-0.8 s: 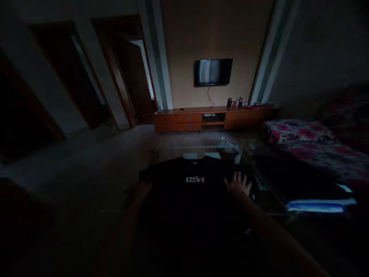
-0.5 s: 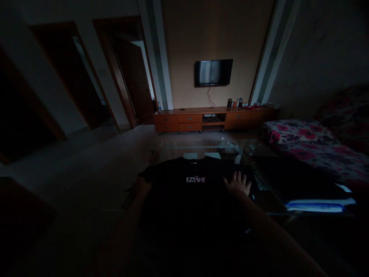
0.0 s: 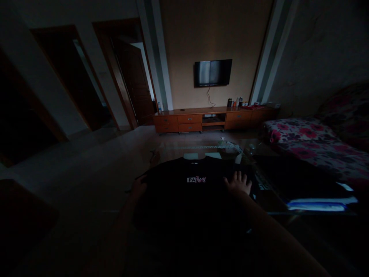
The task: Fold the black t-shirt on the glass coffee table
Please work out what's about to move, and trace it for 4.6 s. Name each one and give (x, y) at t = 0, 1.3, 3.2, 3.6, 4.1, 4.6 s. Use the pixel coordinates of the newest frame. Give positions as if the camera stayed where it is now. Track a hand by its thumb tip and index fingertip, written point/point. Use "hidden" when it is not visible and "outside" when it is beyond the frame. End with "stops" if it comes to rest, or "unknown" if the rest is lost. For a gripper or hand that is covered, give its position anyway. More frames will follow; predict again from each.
left hand: (146, 185)/(148, 175) (171, 186)/(168, 177) (173, 173)/(167, 165) stops
right hand: (226, 178)/(237, 173) (225, 179)/(236, 172) (246, 175)/(245, 171) (231, 174)/(224, 163) (219, 184)/(210, 176) (221, 182)/(222, 173)

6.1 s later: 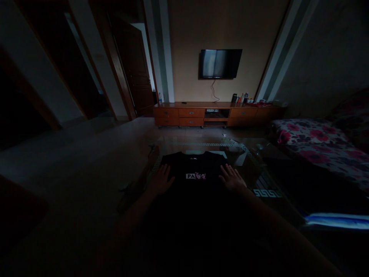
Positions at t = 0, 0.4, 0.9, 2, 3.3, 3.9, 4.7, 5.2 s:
black t-shirt with chest logo: (196, 199) (196, 190) (197, 188) (198, 179) (202, 192) (205, 204) (205, 215) (204, 211)
left hand: (174, 177)/(170, 167) (178, 169)/(177, 161) (174, 165)/(173, 167) (175, 166)/(173, 158) (140, 224)/(154, 220) (133, 222)/(136, 206) (149, 191)/(150, 176) (138, 194)/(138, 180)
right hand: (220, 177)/(221, 167) (218, 168)/(218, 160) (223, 165)/(224, 164) (223, 164)/(227, 157) (277, 239)/(261, 226) (326, 233)/(301, 218) (352, 265)/(331, 261) (317, 222)/(309, 222)

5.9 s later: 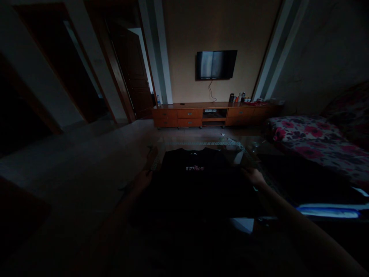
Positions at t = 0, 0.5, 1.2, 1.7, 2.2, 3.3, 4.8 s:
black t-shirt with chest logo: (196, 186) (195, 186) (195, 184) (196, 177) (196, 176) (195, 182) (196, 183)
left hand: (152, 172)/(152, 175) (161, 172)/(162, 169) (166, 171)/(167, 170) (181, 181)/(181, 174) (194, 192)/(196, 180) (185, 186)/(183, 177) (171, 196)/(169, 182)
right hand: (242, 170)/(242, 173) (229, 172)/(228, 168) (225, 169)/(225, 167) (209, 178)/(211, 170) (194, 189)/(195, 177) (201, 186)/(204, 174) (223, 194)/(225, 180)

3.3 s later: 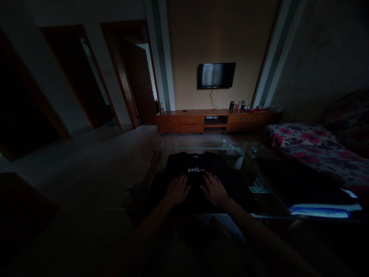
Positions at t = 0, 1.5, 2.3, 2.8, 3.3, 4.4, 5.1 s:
black t-shirt with chest logo: (197, 182) (198, 184) (197, 185) (198, 189) (198, 193) stops
left hand: (188, 186)/(186, 178) (175, 195)/(173, 182) (165, 183)/(162, 180) unknown
right hand: (203, 186)/(205, 176) (222, 194)/(225, 181) (233, 184)/(237, 179) unknown

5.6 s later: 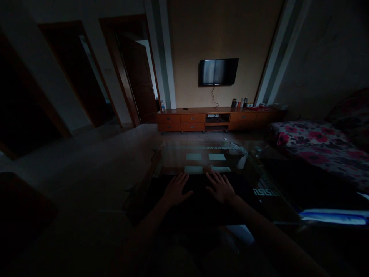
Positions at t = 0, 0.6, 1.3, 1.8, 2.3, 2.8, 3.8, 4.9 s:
left hand: (193, 192)/(190, 175) (198, 188)/(198, 177) (175, 184)/(168, 172) (171, 176)/(168, 167) (192, 190)/(191, 179) (179, 186)/(173, 174) (172, 179)/(166, 169) (170, 177)/(166, 168)
right hand: (208, 186)/(207, 174) (197, 184)/(198, 175) (220, 183)/(225, 171) (221, 178)/(232, 168) (202, 189)/(203, 178) (228, 187)/(236, 175) (228, 180)/(233, 170) (230, 179)/(235, 170)

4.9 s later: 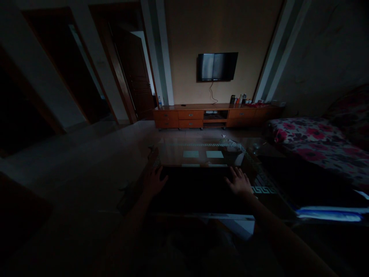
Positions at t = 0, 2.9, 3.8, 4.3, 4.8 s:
black t-shirt with chest logo: (198, 189) (194, 190) (221, 188) stops
left hand: (166, 176)/(161, 166) (161, 174)/(157, 165) (178, 182)/(178, 184) (179, 185)/(178, 189) (181, 186)/(181, 186)
right hand: (226, 177)/(232, 168) (194, 186)/(195, 186) (229, 170)/(227, 169) (234, 180)/(239, 177) (230, 180)/(233, 176)

